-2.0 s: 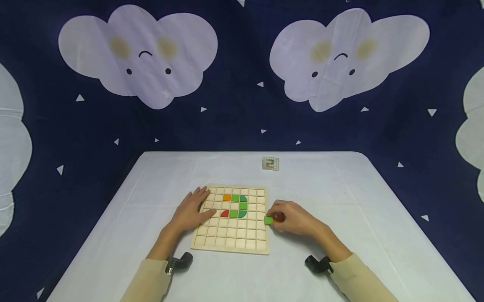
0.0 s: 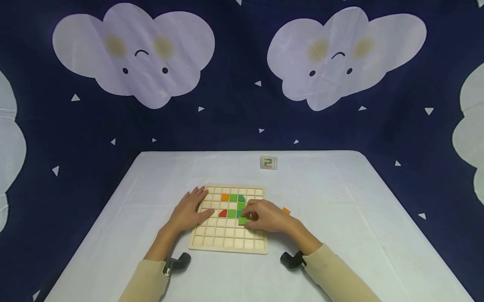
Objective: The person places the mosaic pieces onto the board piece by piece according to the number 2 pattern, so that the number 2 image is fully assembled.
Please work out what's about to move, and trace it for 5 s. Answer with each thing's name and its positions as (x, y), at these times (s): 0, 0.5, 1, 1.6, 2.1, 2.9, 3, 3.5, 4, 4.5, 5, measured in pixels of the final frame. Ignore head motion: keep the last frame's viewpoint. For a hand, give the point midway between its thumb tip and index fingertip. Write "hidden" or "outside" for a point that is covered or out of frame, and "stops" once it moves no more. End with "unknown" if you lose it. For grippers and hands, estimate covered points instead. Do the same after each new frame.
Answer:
green square tile: (243, 221) (234, 223) (228, 222) (223, 221) stops
right hand: (243, 223) (235, 224) (229, 224) (223, 222) (221, 222) (237, 219) (237, 219) (244, 217) (258, 213) (271, 215) (282, 214)

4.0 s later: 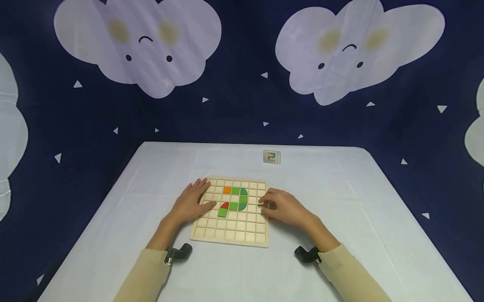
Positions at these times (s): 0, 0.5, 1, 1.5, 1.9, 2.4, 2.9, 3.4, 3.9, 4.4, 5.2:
orange square tile: (289, 207) (289, 207) (289, 207) (286, 206) (281, 207) (276, 208) (269, 209) (264, 211) (259, 213) (255, 214) (243, 216)
right hand: (261, 208) (273, 210) (285, 210) (286, 208) (280, 209) (275, 209) (269, 210) (263, 213) (257, 215) (254, 216) (242, 218)

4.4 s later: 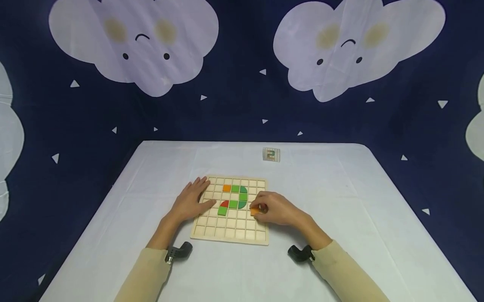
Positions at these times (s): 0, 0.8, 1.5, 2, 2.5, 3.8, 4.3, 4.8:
orange square tile: (255, 212) (242, 214) (229, 217) (224, 221) stops
right hand: (253, 214) (241, 216) (228, 219) (223, 223) (219, 224) (223, 222) (234, 218) (242, 215)

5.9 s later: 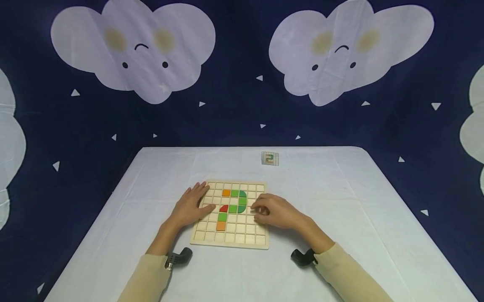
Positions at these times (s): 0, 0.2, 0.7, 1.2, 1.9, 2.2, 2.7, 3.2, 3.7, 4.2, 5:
orange square tile: hidden hidden hidden hidden (272, 216) (272, 215) (267, 216) (260, 216) (253, 217) (246, 220) (234, 225)
right hand: (254, 215) (256, 215) (261, 214) (266, 214) (272, 218) (272, 218) (267, 217) (259, 219) (251, 219) (245, 221) (234, 227)

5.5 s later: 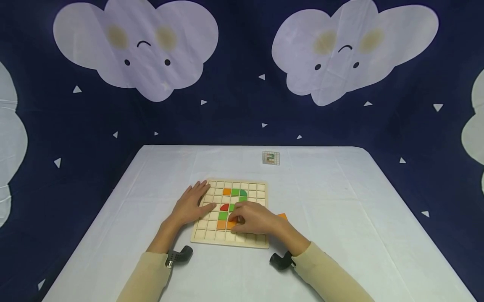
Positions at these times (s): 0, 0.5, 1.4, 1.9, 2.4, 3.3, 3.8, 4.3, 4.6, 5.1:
right hand: (230, 228) (230, 229) (245, 221) (251, 220) (255, 220) (256, 222) (259, 221) (268, 217) (273, 217) (280, 218)

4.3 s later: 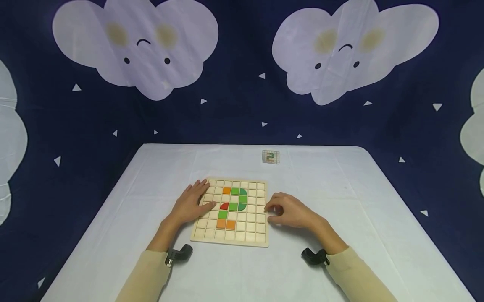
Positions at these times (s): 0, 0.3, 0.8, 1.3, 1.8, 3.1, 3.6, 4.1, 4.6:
orange square tile: (282, 216) (282, 216) (282, 216) (283, 218) (282, 216) (273, 214) (268, 215) (263, 218) (261, 218)
right hand: (267, 217) (273, 216) (280, 217) (284, 220) (283, 219) (273, 217) (268, 217) (263, 219) (261, 220)

